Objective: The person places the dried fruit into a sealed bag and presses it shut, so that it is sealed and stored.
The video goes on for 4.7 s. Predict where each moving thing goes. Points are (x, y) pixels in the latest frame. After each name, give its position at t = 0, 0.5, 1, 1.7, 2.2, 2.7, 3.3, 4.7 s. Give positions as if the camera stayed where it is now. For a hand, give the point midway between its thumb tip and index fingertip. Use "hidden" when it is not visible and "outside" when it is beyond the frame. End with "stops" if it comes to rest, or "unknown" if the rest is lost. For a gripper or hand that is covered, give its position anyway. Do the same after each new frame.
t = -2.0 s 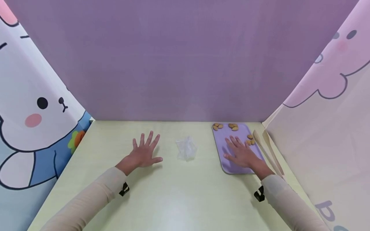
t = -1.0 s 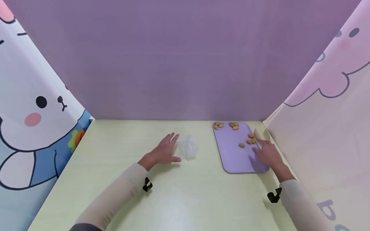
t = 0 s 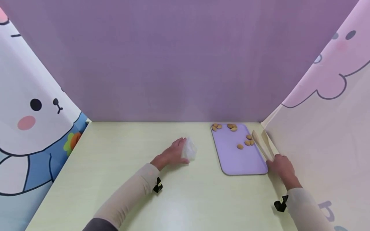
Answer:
small clear plastic bag: (188, 149) (189, 149) (189, 150) (190, 150) (187, 149) (181, 145) stops
beige tongs: (267, 148) (267, 148) (267, 147) (267, 141) (259, 142) (254, 148) (255, 151) (248, 148)
left hand: (186, 150) (187, 150) (188, 151) (189, 149) (186, 149) (179, 145) stops
right hand: (273, 163) (273, 162) (272, 162) (274, 155) (267, 152) (264, 155) (265, 161) (258, 156)

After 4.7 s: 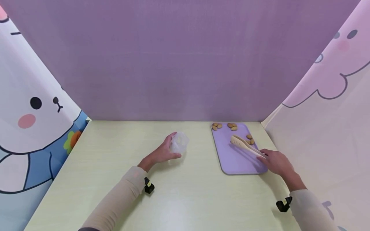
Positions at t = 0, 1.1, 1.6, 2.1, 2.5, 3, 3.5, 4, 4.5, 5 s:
beige tongs: (248, 148) (228, 142) (216, 140) (207, 138) (203, 139) (202, 138) (211, 136) (227, 134) (244, 136) (255, 142)
right hand: (258, 155) (239, 149) (227, 147) (218, 145) (214, 145) (213, 144) (221, 144) (237, 143) (253, 144) (263, 151)

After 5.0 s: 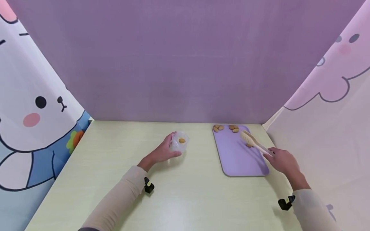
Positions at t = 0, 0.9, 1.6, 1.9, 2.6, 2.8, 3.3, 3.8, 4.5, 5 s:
beige tongs: (256, 144) (260, 148) (259, 148) (259, 147) (251, 145) (248, 143) (238, 143) (230, 142) (217, 139) (210, 137)
right hand: (265, 153) (269, 157) (267, 158) (267, 157) (259, 154) (256, 153) (246, 152) (237, 150) (225, 148) (219, 146)

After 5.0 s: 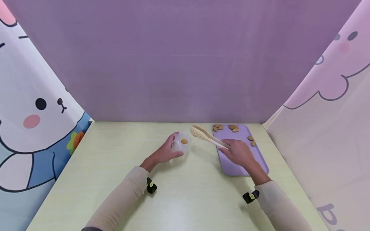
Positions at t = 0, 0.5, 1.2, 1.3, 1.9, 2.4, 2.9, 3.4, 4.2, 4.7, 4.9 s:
beige tongs: (209, 137) (204, 138) (199, 139) (198, 139) (207, 137) (222, 138) (237, 141) (249, 141) (262, 148) stops
right hand: (218, 146) (214, 147) (209, 148) (209, 147) (217, 145) (232, 147) (246, 149) (257, 152) (269, 156) stops

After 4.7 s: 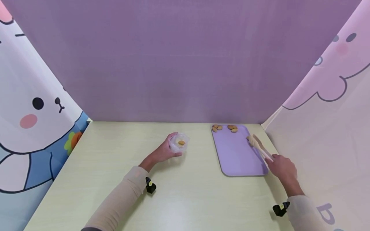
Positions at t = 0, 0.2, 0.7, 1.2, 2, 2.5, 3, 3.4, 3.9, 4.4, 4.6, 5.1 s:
beige tongs: (261, 148) (260, 148) (259, 149) (257, 150) (255, 147) (249, 145) (241, 142) (234, 140) (227, 139) (219, 138) (215, 137) (206, 137)
right hand: (269, 158) (268, 158) (267, 159) (266, 159) (263, 158) (256, 153) (248, 150) (243, 149) (235, 149) (227, 148) (224, 146) (215, 147)

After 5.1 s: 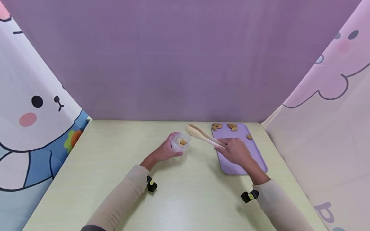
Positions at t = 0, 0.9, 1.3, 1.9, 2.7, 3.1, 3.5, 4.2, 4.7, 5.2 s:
beige tongs: (205, 136) (201, 135) (206, 134) (220, 134) (235, 135) (242, 135) (249, 137) (256, 140) (256, 139) (256, 142)
right hand: (215, 146) (210, 144) (214, 143) (228, 144) (244, 142) (250, 143) (257, 145) (263, 148) (263, 149) (264, 152)

